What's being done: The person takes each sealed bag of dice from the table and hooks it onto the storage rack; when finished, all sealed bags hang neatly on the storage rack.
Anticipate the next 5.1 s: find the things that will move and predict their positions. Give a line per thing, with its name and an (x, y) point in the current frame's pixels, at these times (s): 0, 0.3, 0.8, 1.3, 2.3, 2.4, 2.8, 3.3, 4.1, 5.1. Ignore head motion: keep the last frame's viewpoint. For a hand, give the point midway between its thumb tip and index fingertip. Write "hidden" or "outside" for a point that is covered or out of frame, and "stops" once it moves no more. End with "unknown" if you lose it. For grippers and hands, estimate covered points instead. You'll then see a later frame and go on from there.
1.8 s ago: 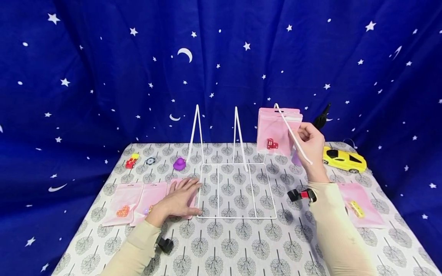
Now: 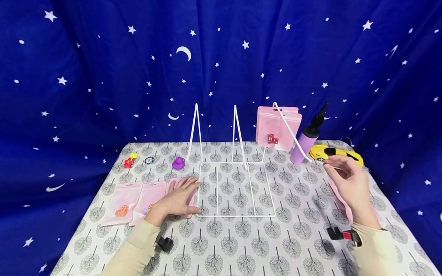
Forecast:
pink bag with yellow dice: (347, 205) (347, 205) (347, 205) (347, 205) (347, 205) (347, 205) (347, 205) (347, 205) (352, 199) (350, 196)
right hand: (335, 163) (345, 167) (360, 178) (368, 185) (372, 194) (372, 195) (372, 197) (373, 199) (371, 201) (363, 205)

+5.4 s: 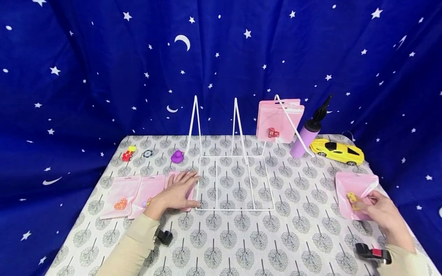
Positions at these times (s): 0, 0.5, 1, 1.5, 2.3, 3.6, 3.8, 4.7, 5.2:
pink bag with yellow dice: (356, 195) (350, 192) (340, 191) (329, 189) (305, 195) (267, 196) (263, 196) (252, 190) (250, 184)
right hand: (364, 202) (361, 203) (350, 199) (340, 197) (317, 203) (281, 202) (277, 201) (265, 195) (262, 189)

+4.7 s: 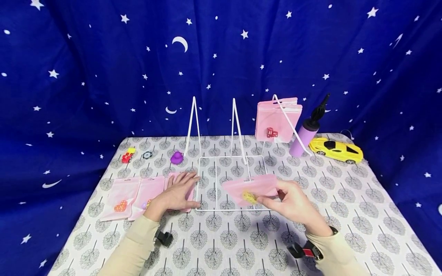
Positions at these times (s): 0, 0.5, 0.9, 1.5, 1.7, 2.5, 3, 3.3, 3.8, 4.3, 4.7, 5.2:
pink bag with yellow dice: (251, 190) (249, 184) (247, 181) (245, 178) (244, 177) (242, 157) (239, 146) (238, 140) (236, 132) (235, 127) stops
right hand: (264, 194) (261, 189) (258, 186) (255, 183) (255, 181) (251, 166) (249, 155) (248, 151) (245, 140) (244, 134) (243, 132) (244, 138)

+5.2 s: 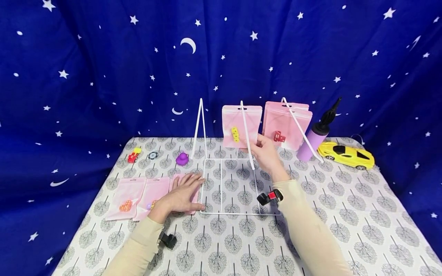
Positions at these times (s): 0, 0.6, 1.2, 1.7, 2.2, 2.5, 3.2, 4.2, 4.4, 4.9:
right hand: (251, 141) (254, 153) (261, 168) (268, 174) (277, 185) (283, 192) (285, 199) stops

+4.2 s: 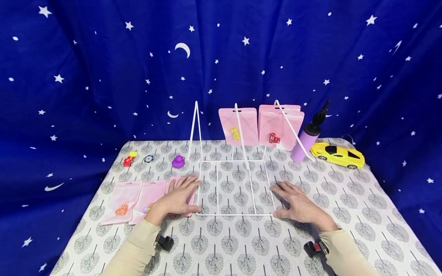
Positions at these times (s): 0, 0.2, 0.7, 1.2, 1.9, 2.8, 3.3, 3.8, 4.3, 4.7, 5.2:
pink bag with yellow dice: (181, 196) (181, 196) (181, 196) (181, 196) (181, 196) (181, 198) (182, 198) (181, 197) (181, 196) (183, 195) (192, 199)

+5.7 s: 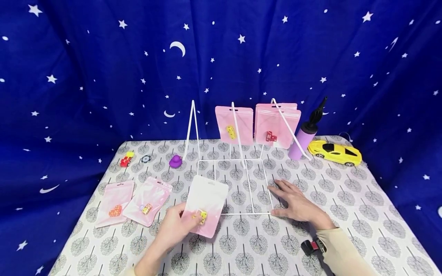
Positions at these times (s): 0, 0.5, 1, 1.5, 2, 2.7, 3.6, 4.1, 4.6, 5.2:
pink bag with yellow dice: (204, 206) (220, 214) (228, 218) (233, 214) (237, 211) (240, 206) (242, 193) (240, 184) (237, 167) (235, 152)
left hand: (209, 214) (225, 223) (232, 226) (237, 224) (242, 221) (246, 216) (250, 203) (248, 190) (243, 174) (241, 159)

